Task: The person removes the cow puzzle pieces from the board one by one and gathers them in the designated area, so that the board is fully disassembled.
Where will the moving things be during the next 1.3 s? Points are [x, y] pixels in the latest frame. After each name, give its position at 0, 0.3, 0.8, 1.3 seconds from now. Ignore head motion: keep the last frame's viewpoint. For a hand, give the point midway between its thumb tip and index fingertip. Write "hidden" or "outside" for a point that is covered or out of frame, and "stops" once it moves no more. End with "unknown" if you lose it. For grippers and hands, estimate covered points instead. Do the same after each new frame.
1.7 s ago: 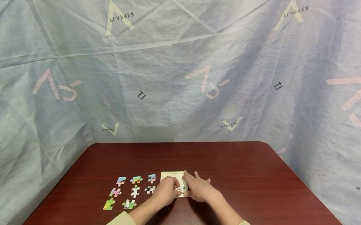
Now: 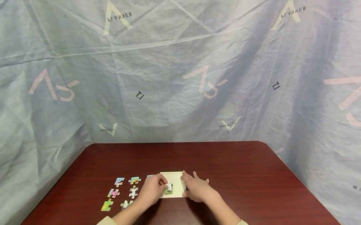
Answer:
green and white cow puzzle piece: [169, 189] [159, 189] [148, 195] [145, 200]
left hand: [169, 186] [160, 187] [148, 192] [145, 196]

